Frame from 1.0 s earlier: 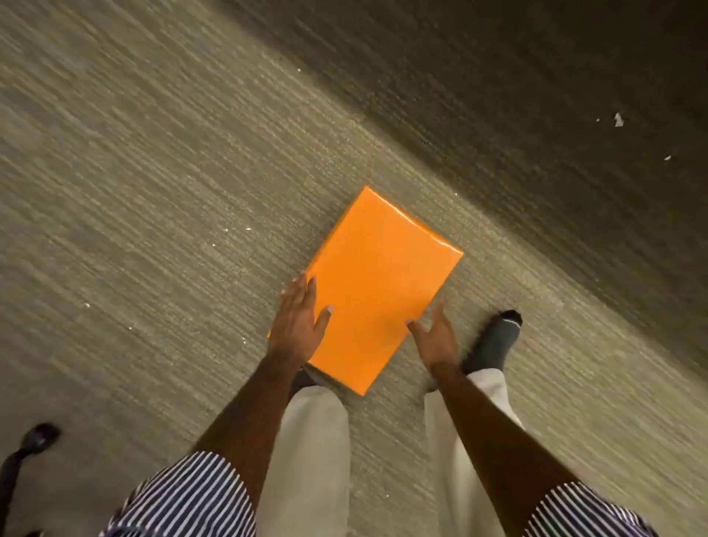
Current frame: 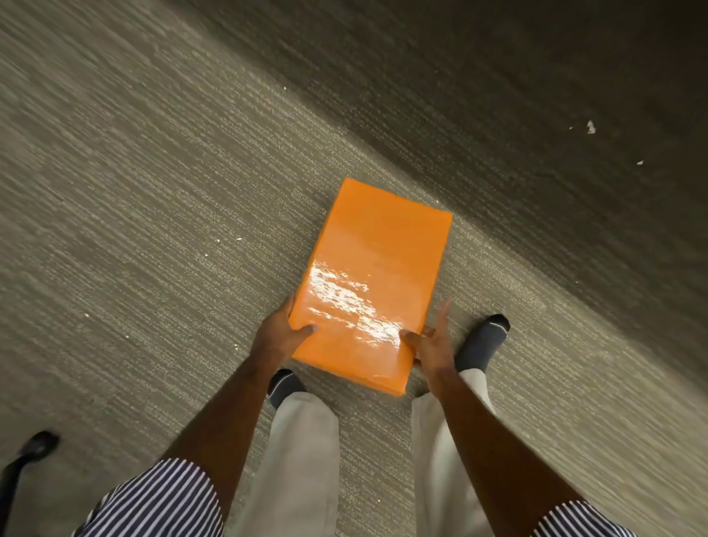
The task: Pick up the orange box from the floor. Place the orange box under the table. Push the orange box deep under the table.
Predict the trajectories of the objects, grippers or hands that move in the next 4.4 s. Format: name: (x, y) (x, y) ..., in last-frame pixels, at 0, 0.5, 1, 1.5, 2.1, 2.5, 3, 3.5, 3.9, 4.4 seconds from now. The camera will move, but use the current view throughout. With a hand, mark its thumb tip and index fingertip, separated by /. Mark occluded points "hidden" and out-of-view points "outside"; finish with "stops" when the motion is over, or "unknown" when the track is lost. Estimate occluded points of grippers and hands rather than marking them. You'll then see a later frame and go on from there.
orange box: (372, 285) (405, 264) (521, 205) outside outside outside outside outside outside outside
left hand: (317, 325)/(290, 294) (346, 275)/(324, 257) (477, 156)/(428, 145) outside outside outside outside outside outside outside
right hand: (401, 331)/(449, 302) (446, 299)/(466, 273) (585, 224)/(584, 214) outside outside (610, 12)/outside (576, 39)/(589, 5) outside outside outside

